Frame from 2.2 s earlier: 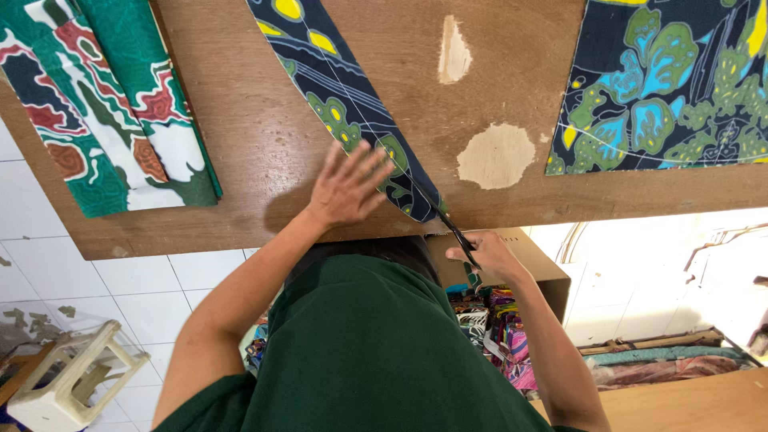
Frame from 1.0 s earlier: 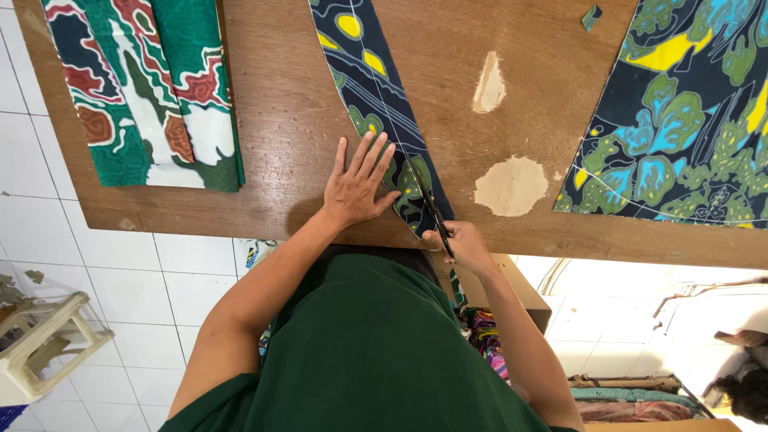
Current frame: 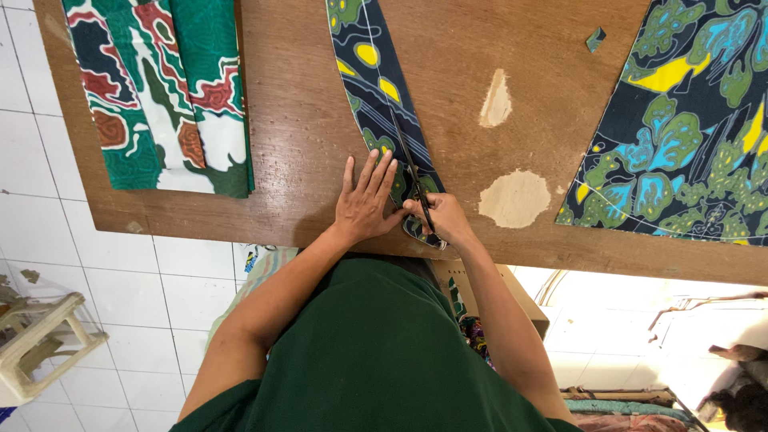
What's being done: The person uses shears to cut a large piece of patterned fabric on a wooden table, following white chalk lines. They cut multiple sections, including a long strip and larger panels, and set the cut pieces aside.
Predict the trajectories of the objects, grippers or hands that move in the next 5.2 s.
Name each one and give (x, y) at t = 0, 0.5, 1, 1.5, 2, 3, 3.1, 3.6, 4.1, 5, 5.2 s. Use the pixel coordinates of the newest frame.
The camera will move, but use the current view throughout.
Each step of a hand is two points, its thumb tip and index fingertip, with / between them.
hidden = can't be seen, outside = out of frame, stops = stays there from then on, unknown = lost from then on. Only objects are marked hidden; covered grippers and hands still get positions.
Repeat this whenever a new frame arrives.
black tailor's shears: (416, 182) (409, 173) (391, 123) (354, 52) outside outside outside outside outside outside outside
left hand: (405, 208)/(391, 161) (360, 73)/(355, 21) (358, 63)/(357, 11) (355, 64)/(352, 3) (352, 62)/outside (345, 67)/(341, 11) (344, 68)/(342, 14) (342, 71)/(342, 19) (344, 71)/(342, 20) stops
right hand: (405, 204)/(415, 217) (412, 219)/(426, 233) (399, 194)/(411, 213) (383, 162)/(394, 180) (370, 128)/(383, 151) (388, 98)/(407, 119) (395, 96)/(415, 115) (403, 91)/(429, 106) (396, 87)/(424, 102) (408, 70)/(443, 75) (410, 73)/(445, 74)

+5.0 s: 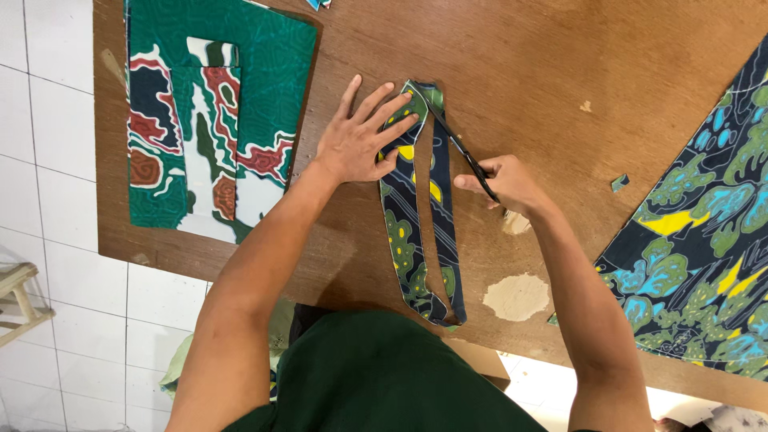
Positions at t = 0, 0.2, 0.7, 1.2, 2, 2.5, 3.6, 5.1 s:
black tailor's shears: (468, 156) (467, 153) (477, 147) (533, 267) (545, 319) (570, 318) stops
curved patterned fabric collar piece: (398, 196) (398, 196) (398, 196) (398, 196) (413, 185) (441, 191) (461, 207) outside
left hand: (394, 153)/(414, 117) (393, 153)/(414, 119) (390, 147)/(415, 117) (433, 184)/(445, 138) (405, 301)/(411, 296) (433, 199)/(432, 197) (420, 225)/(427, 241) (323, 61)/(325, 48)
right hand: (457, 180)/(483, 192) (458, 184)/(485, 193) (470, 178)/(498, 187) (492, 272)/(499, 282) (460, 268)/(485, 283) (468, 265)/(470, 269) (424, 241)/(422, 249) (388, 214)/(374, 227)

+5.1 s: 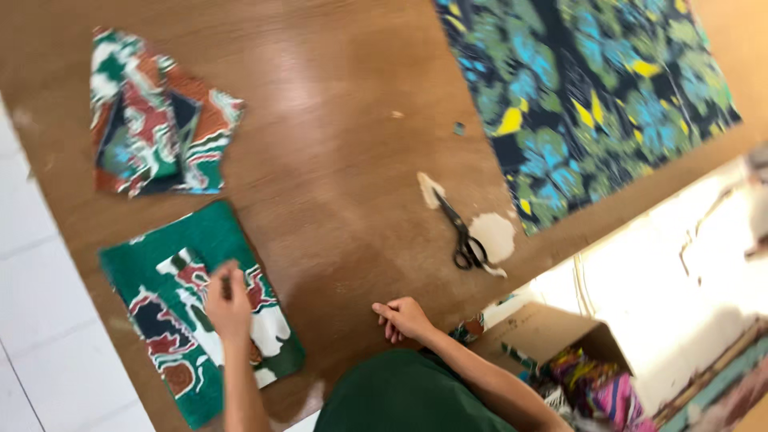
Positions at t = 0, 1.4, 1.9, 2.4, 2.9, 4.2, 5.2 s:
black tailor's shears: (460, 228) outside outside outside outside outside outside
left hand: (236, 271)/(234, 265) (652, 213)/(651, 210) (767, 186)/(765, 185) outside outside outside outside
right hand: (378, 305)/(383, 323) (614, 255)/(618, 271) (767, 240)/(760, 259) outside outside outside outside

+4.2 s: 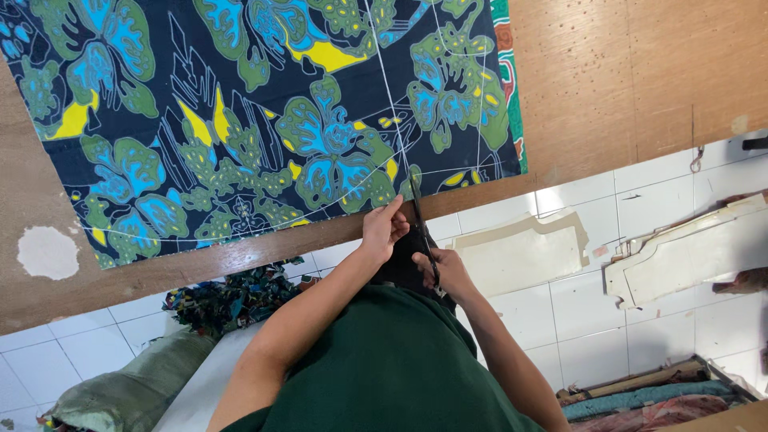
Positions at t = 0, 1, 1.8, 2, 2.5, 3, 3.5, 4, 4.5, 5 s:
black tailor's shears: (422, 234) (414, 181) (393, 105) (391, 92) (390, 68) (385, 31) outside outside outside outside
left hand: (398, 198)/(397, 215) (397, 196)/(395, 213) (396, 196)/(393, 216) (397, 196)/(394, 214) (418, 205)/(413, 206) (405, 225)/(420, 179) (406, 216)/(419, 179) (403, 202)/(418, 178) (390, 195)/(415, 173) (380, 190)/(411, 168)
right hand: (417, 254)/(424, 270) (408, 194)/(414, 216) (389, 121)/(396, 150) (384, 111)/(396, 137) (386, 85)/(395, 117) (377, 48)/(388, 82) outside/(380, 37) outside outside outside

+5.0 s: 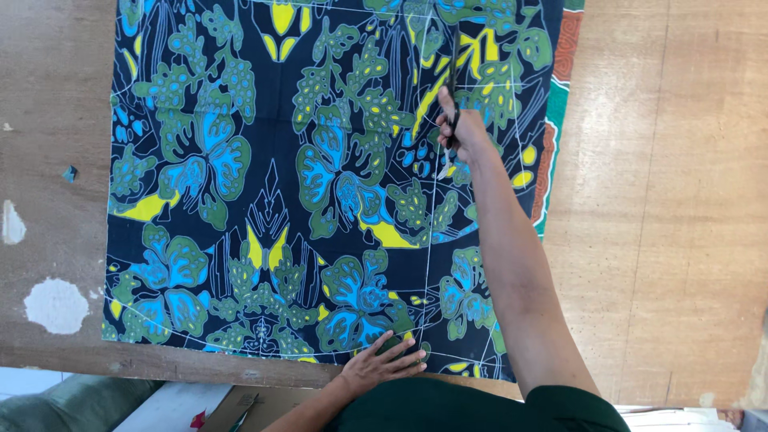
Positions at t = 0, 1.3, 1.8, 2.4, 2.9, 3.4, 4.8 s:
black tailor's shears: (454, 84) (446, 11) (537, 178) (551, 398) (558, 373) (607, 341) (565, 363)
long navy floral fabric side panel: (510, 150) (510, 150) (510, 150) (510, 150) (510, 150) (538, 221) (528, 334)
left hand: (390, 367)/(426, 366) (410, 399)/(429, 374) (399, 359)/(430, 354) (447, 376)/(451, 357) (451, 382)/(444, 364) (495, 347)/(490, 342) (525, 364)/(536, 370)
right hand: (443, 87)/(442, 121) outside/(437, 24) (517, 199)/(521, 217) (526, 420)/outside (560, 403)/(580, 414) (630, 371)/(645, 372) (581, 381)/(599, 376)

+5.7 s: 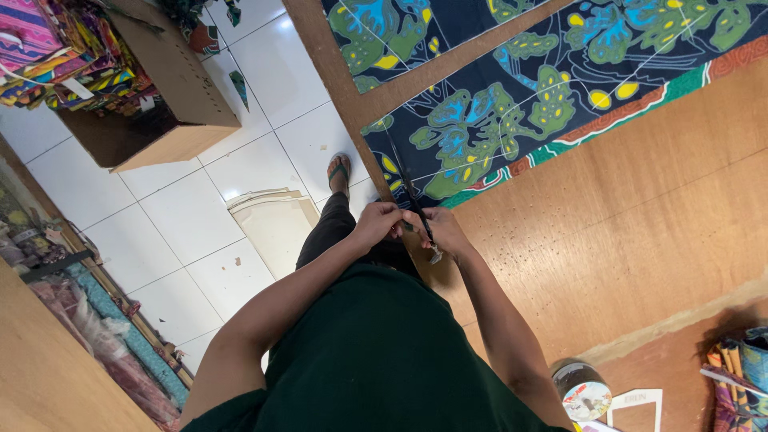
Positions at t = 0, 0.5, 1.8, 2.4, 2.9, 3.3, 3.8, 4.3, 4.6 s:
black tailor's shears: (416, 206) (419, 206) (328, 220) (299, 153) (305, 142) (295, 143) (300, 144) (314, 138) (332, 133)
left hand: (404, 210)/(404, 222) (390, 205)/(392, 213) (375, 126)/(413, 122) (372, 107)/(405, 109) (372, 100)/(405, 102) (379, 93)/(413, 89) (379, 91)/(414, 89) (388, 100)/(422, 98) (390, 102)/(425, 98)
right hand: (405, 211)/(418, 228) (407, 219)/(422, 231) (306, 217)/(290, 215) (285, 146)/(270, 153) (281, 135)/(263, 148) (276, 137)/(254, 150) (267, 147)/(251, 157) (294, 132)/(275, 140) (307, 129)/(287, 137)

